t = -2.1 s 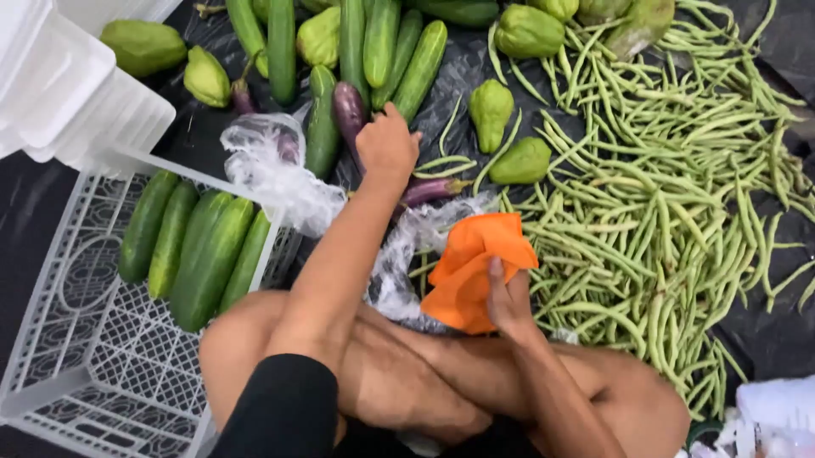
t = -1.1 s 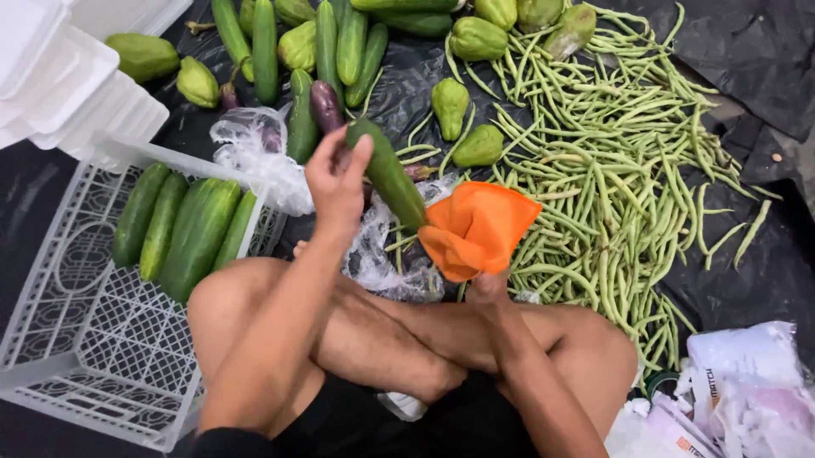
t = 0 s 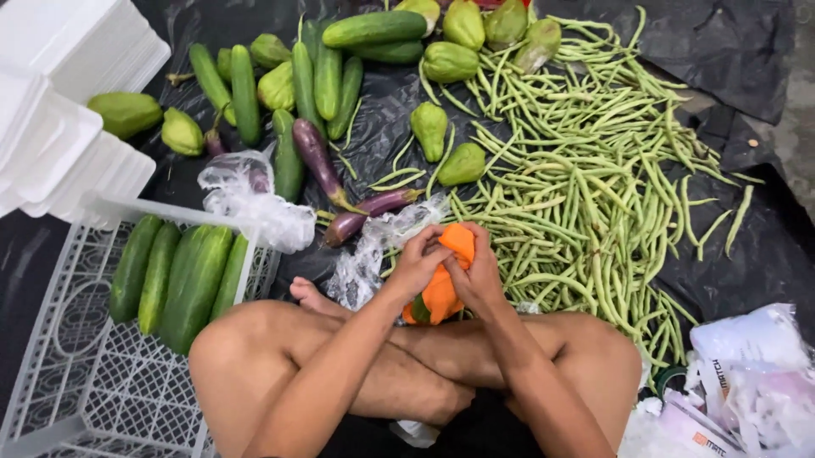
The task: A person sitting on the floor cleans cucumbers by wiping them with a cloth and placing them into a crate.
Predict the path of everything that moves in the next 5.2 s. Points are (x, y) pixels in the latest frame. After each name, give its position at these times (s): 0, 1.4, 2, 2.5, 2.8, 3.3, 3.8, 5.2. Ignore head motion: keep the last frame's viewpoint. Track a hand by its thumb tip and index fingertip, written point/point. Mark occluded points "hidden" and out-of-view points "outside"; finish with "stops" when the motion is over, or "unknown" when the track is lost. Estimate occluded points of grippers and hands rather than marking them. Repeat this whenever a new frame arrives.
green cucumber: (430, 280) (441, 257) (437, 266) (437, 270) (418, 261) (434, 268) (436, 256) (423, 235)
orange cloth: (446, 270) (457, 267) (452, 253) (451, 256) (427, 258) (451, 256) (447, 278) (438, 275)
left hand: (453, 251)/(455, 237) (450, 275)/(436, 256) (452, 278)/(438, 254) (455, 284)/(440, 269) (452, 265)/(436, 254) (447, 276)/(435, 249) (454, 260)/(451, 243) (441, 224)/(404, 217)
right hand: (447, 253)/(460, 225) (489, 223)/(479, 221) (466, 230)/(465, 213) (460, 227)/(454, 228) (434, 259)/(425, 246) (474, 230)/(463, 222) (454, 246)/(453, 218) (450, 241)/(454, 222)

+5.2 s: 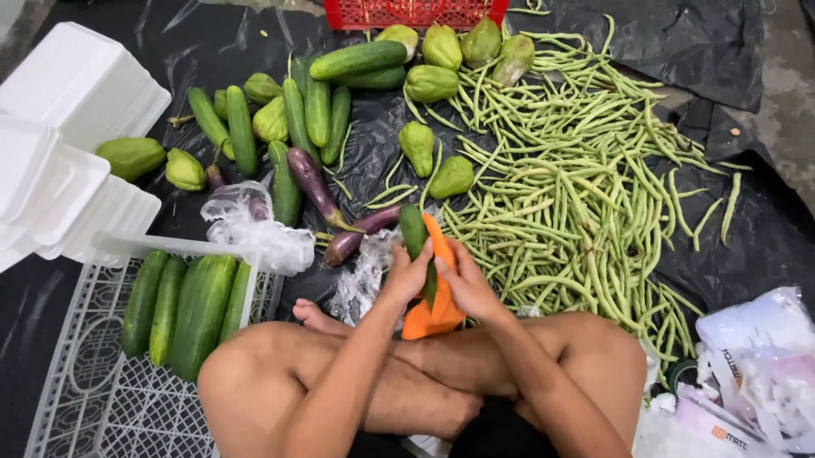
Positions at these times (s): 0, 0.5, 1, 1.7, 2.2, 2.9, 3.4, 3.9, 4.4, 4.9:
green cucumber: (419, 252) (431, 248) (431, 248) (431, 251) (442, 223) (441, 263) (446, 265) (445, 272) stops
orange cloth: (437, 290) (448, 285) (448, 285) (449, 288) (501, 232) (470, 256) stops
left hand: (435, 240)/(400, 236) (398, 230)/(399, 199) (389, 225)/(403, 200) (442, 248)/(420, 247) (449, 242)/(430, 221) (453, 276)/(446, 240) (462, 277)/(450, 260) (472, 281)/(449, 259) (469, 295)/(460, 270) (462, 291)/(452, 273)
right hand: (444, 256)/(449, 237) (524, 222)/(527, 206) (510, 234)/(508, 212) (450, 252)/(458, 239) (531, 223)/(529, 206) (475, 230)/(475, 216) (478, 232)/(493, 238) (461, 235)/(476, 227) (488, 225)/(481, 231) (488, 220)/(491, 243)

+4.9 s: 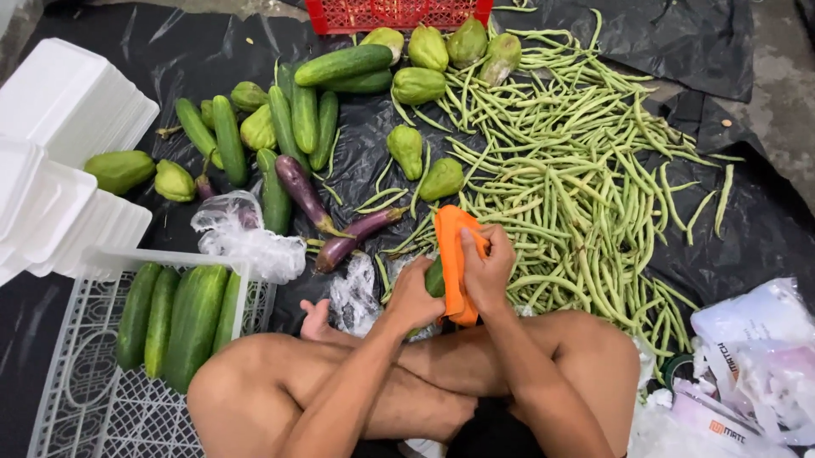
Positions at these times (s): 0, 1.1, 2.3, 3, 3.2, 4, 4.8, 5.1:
green cucumber: (433, 282) (433, 282) (412, 268) (410, 268) (413, 267) (417, 277) (423, 289) (427, 314)
orange cloth: (457, 261) (454, 265) (442, 265) (439, 265) (442, 265) (440, 265) (444, 276) (460, 274)
left hand: (449, 297)/(439, 279) (450, 296)/(437, 273) (429, 278)/(411, 261) (433, 273)/(412, 260) (432, 276)/(413, 262) (442, 295)/(422, 276) (456, 297)/(436, 275) (447, 315)/(447, 296)
right hand: (470, 225)/(475, 249) (469, 228)/(474, 250) (445, 234)/(450, 231) (448, 237)/(453, 233) (448, 235)/(454, 236) (465, 233)/(447, 241) (448, 245)/(444, 247) (473, 234)/(461, 249)

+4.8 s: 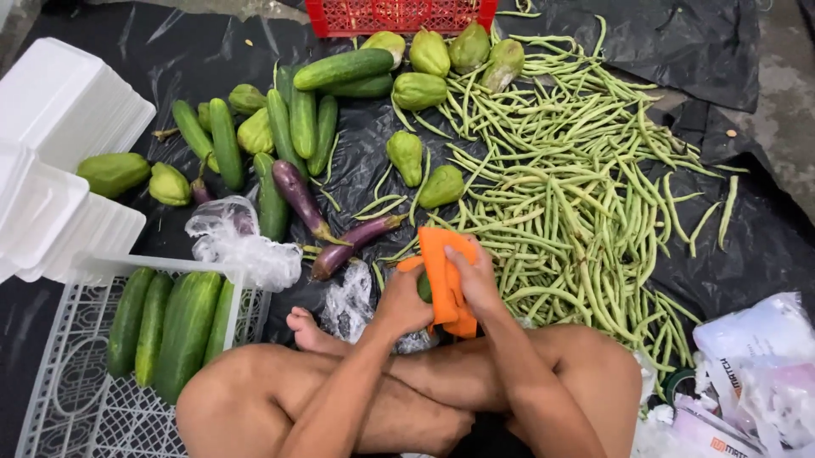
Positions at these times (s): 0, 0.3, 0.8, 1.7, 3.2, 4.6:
green cucumber: (424, 290) (427, 315) (432, 290) (427, 318) (420, 300) (425, 284)
orange cloth: (446, 277) (462, 275) (454, 275) (454, 274) (445, 274) (448, 267)
left hand: (457, 299)/(437, 276) (447, 317)/(447, 297) (456, 304)/(434, 282) (460, 306)/(455, 293) (449, 290)/(430, 291) (455, 288)/(432, 278)
right hand: (450, 246)/(446, 248) (476, 236)/(464, 251) (468, 228)/(457, 246) (484, 231)/(469, 250) (439, 243)/(448, 237) (456, 233)/(458, 237)

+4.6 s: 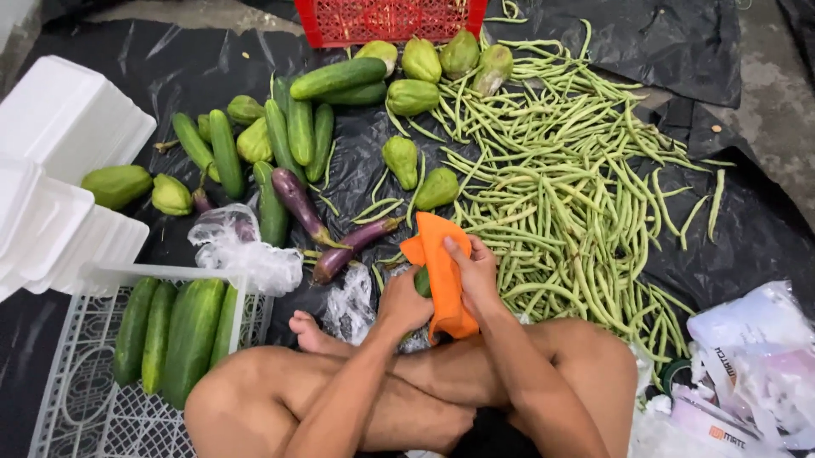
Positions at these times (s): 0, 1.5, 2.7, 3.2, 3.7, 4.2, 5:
green cucumber: (420, 290) (424, 297) (425, 285) (424, 287) (420, 329) (426, 291) (382, 260)
orange cloth: (442, 272) (441, 263) (449, 272) (448, 275) (450, 283) (446, 270) (421, 287)
left hand: (448, 293)/(426, 284) (454, 284)/(426, 263) (450, 294)/(427, 288) (445, 297)/(425, 287) (449, 317)/(446, 304) (454, 304)/(430, 284) (409, 269)/(398, 245)
right hand: (448, 239)/(451, 243) (453, 257)/(459, 234) (448, 252)/(453, 250) (446, 258)/(446, 248) (451, 265)/(441, 253) (455, 233)/(449, 253) (413, 286)/(421, 257)

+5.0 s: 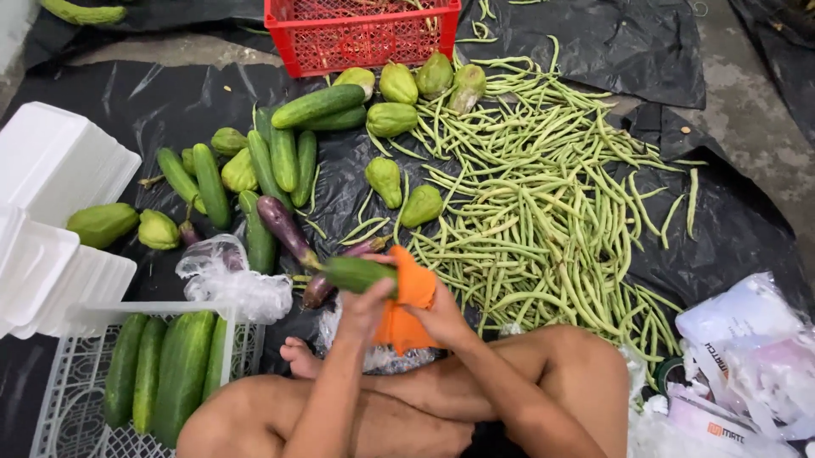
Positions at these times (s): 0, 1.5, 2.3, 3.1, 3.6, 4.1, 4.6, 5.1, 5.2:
green cucumber: (364, 277) (356, 266) (373, 265) (419, 296) (405, 299) (407, 296) (409, 301) (411, 291) (411, 293)
orange cloth: (407, 302) (404, 304) (406, 311) (442, 288) stops
left hand: (392, 284)/(379, 261) (368, 265)/(371, 255) (372, 264)/(365, 259) (433, 306)/(427, 272) (426, 298)/(410, 271) (427, 296)/(413, 269) (426, 298)/(419, 270) (427, 289)/(421, 274) (425, 286)/(421, 273)
right hand: (399, 301)/(405, 271) (395, 315)/(399, 298) (409, 282)/(399, 286) (456, 264)/(449, 245) (435, 263)/(440, 256) (430, 267)/(440, 265) (421, 266)/(449, 271) (432, 261)/(446, 276) (427, 263)/(439, 275)

